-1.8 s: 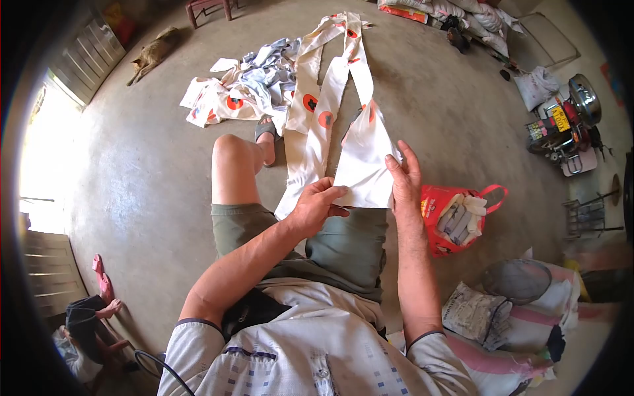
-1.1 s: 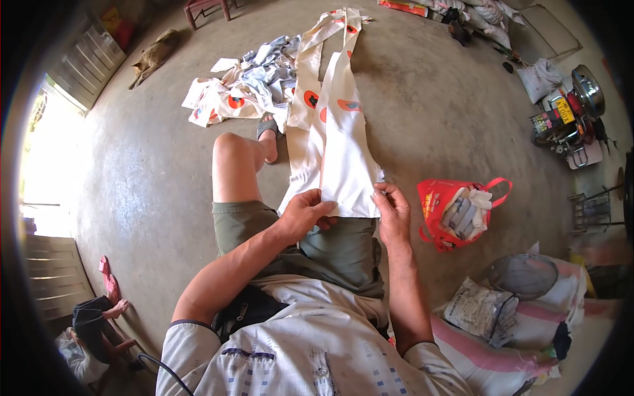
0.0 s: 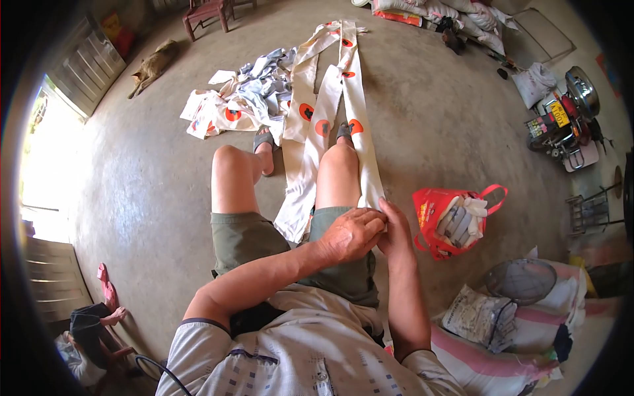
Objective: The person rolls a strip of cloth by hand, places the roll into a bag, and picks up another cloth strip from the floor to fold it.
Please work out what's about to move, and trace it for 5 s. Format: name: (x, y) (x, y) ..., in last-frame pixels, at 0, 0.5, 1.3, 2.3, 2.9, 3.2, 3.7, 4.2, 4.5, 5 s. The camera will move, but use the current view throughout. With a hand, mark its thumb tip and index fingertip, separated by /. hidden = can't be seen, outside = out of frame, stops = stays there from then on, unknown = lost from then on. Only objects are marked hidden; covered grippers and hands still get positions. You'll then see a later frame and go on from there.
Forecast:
long white cloth strip with orange prints: (363, 148) (395, 127) (359, 135) (384, 160) (383, 153) (379, 152) (377, 151) (370, 177) (372, 157) (368, 182)
long white cloth strip with orange prints: (319, 134) (319, 134) (319, 134) (319, 134) (311, 117) (309, 112) (331, 76) (357, 109) (349, 146) (353, 169)
left hand: (377, 239)/(381, 228) (351, 179)/(369, 188) (342, 176)/(342, 159) (294, 197)/(289, 196) (296, 207)/(285, 202) (293, 206)/(291, 208) (312, 183)/(308, 181) (360, 188)/(360, 180) (360, 224)/(361, 210) (354, 234)/(356, 221)
right hand: (384, 199)/(372, 199) (423, 170)/(408, 151) (385, 165)/(372, 152) (391, 212)/(390, 207) (393, 211)/(391, 206) (392, 208)/(391, 205) (388, 212)/(388, 205) (368, 225)/(369, 209) (354, 228)/(358, 212) (363, 230)/(358, 220)

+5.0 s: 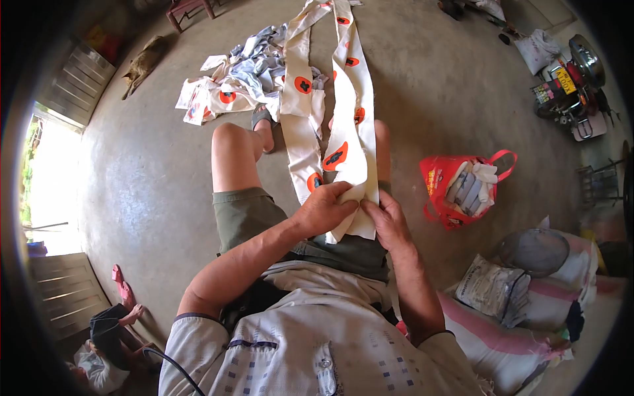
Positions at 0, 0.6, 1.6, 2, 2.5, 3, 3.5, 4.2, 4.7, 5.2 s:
long white cloth strip with orange prints: (367, 148) (353, 136) (325, 161) (310, 155) (312, 139) (320, 150) (301, 154) (285, 164) (279, 166) (256, 188)
long white cloth strip with orange prints: (344, 134) (337, 137) (313, 142) (300, 154) (300, 148) (294, 155) (275, 159) (247, 174) (246, 173) (191, 221)
left hand: (355, 205)/(357, 192) (336, 194)/(337, 190) (297, 193)/(302, 197) (270, 172)/(282, 178) (275, 191)/(285, 192) (267, 199)/(273, 207) (233, 211)/(238, 213) (176, 316)/(181, 308) (145, 263)/(148, 263) outside
right hand: (365, 201)/(359, 190) (346, 207)/(348, 190) (304, 231)/(307, 201) (328, 152)/(321, 163) (314, 107)/(308, 99) (324, 171)/(320, 168) (305, 180)/(295, 177) (304, 140)/(296, 134) (326, 145)/(320, 135) (277, 170)/(279, 147)

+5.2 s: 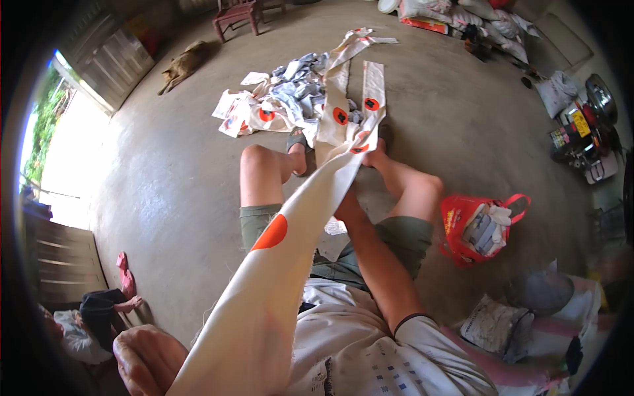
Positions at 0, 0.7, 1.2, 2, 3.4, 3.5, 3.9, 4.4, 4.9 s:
long white cloth strip with orange prints: (312, 203) (268, 221) (293, 205) (264, 243) (329, 87) (334, 86) (341, 97) (334, 107) (336, 113)
long white cloth strip with orange prints: (297, 213) (258, 233) (281, 206) (254, 248) (326, 96) (331, 96) (335, 103) (329, 117) (331, 122)
left hand: (153, 395)/(159, 395) (106, 309)/(107, 308) (310, 238)/(309, 203) (189, 309)/(193, 291) (318, 112)/(317, 115) (322, 119)/(321, 121) (332, 149)/(330, 151) (321, 170)/(321, 173) (321, 168)/(324, 172)
right hand: (316, 193)/(321, 171) (346, 137)/(338, 132) (304, 203)/(296, 184) (297, 189)/(297, 172) (361, 205)/(358, 200) (363, 201)/(364, 199) (350, 175)/(351, 171) (352, 178)/(352, 172) (353, 172)/(355, 171)

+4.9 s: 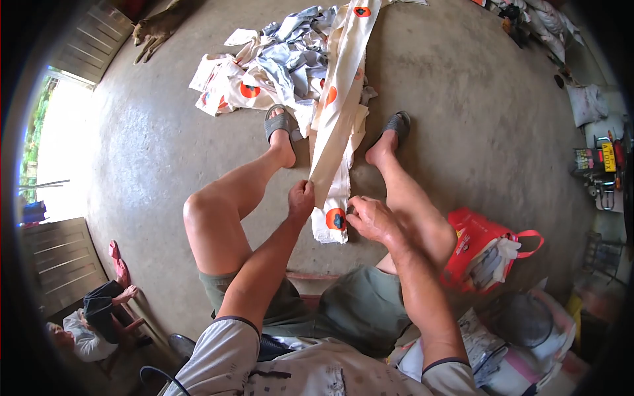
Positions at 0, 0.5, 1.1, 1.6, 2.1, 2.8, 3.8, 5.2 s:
long white cloth strip with orange prints: (338, 104) (343, 97) (347, 96) (347, 96) (347, 116) (393, 224) (381, 231) (376, 257)
long white cloth strip with orange prints: (329, 119) (321, 112) (317, 119) (324, 322) stops
left hand: (312, 183)/(315, 186) (325, 184)/(327, 187) (324, 188)/(310, 179) (345, 205)/(331, 183) (316, 193)/(328, 184) (365, 281)/(366, 268) (342, 284)/(338, 261) (343, 307)/(340, 272)
right hand: (350, 214)/(354, 209) (322, 173)/(337, 170) (342, 163)/(347, 165) (324, 189)/(324, 184) (354, 180)/(377, 165) (408, 270)/(408, 256) (385, 302)/(380, 285) (392, 321)/(412, 296)

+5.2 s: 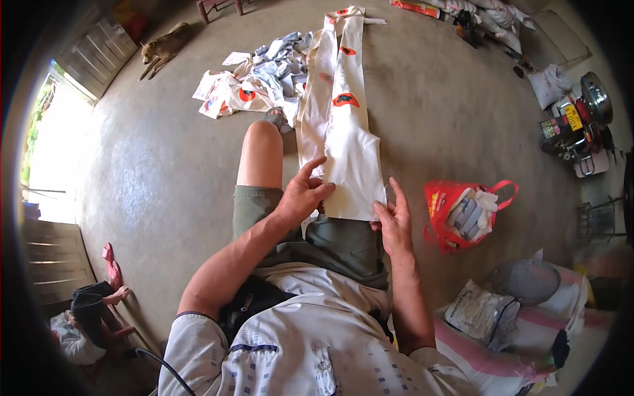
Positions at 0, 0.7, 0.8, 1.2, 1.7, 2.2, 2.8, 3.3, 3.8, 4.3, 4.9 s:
long white cloth strip with orange prints: (350, 139) (351, 143) (350, 143) (349, 136) (346, 137) (345, 126) (350, 118) (351, 120) (366, 88) (351, 142) (357, 152)
left hand: (332, 188)/(326, 165) (318, 198)/(329, 187) (318, 198)/(328, 188) (323, 197)/(324, 188) (324, 195)/(319, 188) (322, 195)/(318, 190) (321, 198)/(327, 189) (332, 207)/(340, 198) (414, 180)/(421, 159) (302, 217)/(304, 219) (346, 165)/(338, 166)
right hand: (377, 204)/(388, 182) (382, 220)/(373, 200) (381, 221)/(373, 200) (377, 213)/(379, 196) (382, 199)/(376, 180) (379, 194)/(379, 184) (374, 212)/(371, 208) (397, 201)/(395, 198) (358, 149)/(348, 131) (310, 222)/(315, 219) (299, 238)/(297, 229)

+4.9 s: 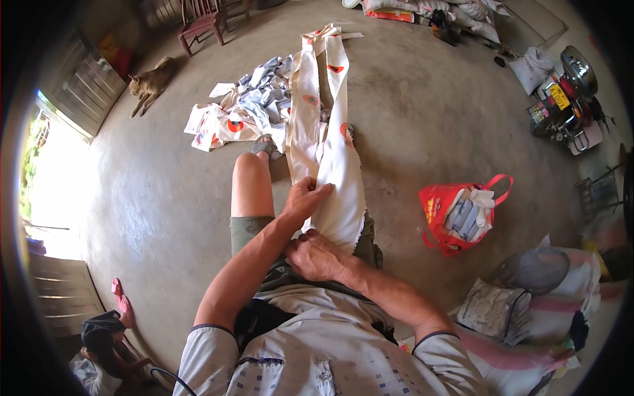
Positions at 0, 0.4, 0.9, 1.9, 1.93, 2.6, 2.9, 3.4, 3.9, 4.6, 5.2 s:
long white cloth strip with orange prints: (341, 173) (300, 149) (294, 150) (324, 154) (321, 151) (322, 157) (313, 174) (322, 175) (330, 175) (340, 181) (347, 189)
left hand: (331, 187)/(325, 189) (266, 155)/(280, 148) (272, 175)/(281, 158) (319, 184)/(327, 179) (319, 187)/(326, 182) (330, 203)/(337, 189) (314, 206)/(322, 199) (324, 183)/(328, 176) (330, 202)/(331, 194) (331, 214)/(332, 209) (317, 234)/(330, 219)
right hand: (295, 261)/(292, 253) (316, 221)/(313, 211) (296, 172)/(303, 147) (354, 143)/(340, 141) (352, 145)/(338, 144) (371, 166)/(363, 158) (356, 213)/(346, 199) (365, 191)/(357, 181) (365, 204)/(361, 194) (364, 216)/(364, 206) (374, 235)/(369, 222)

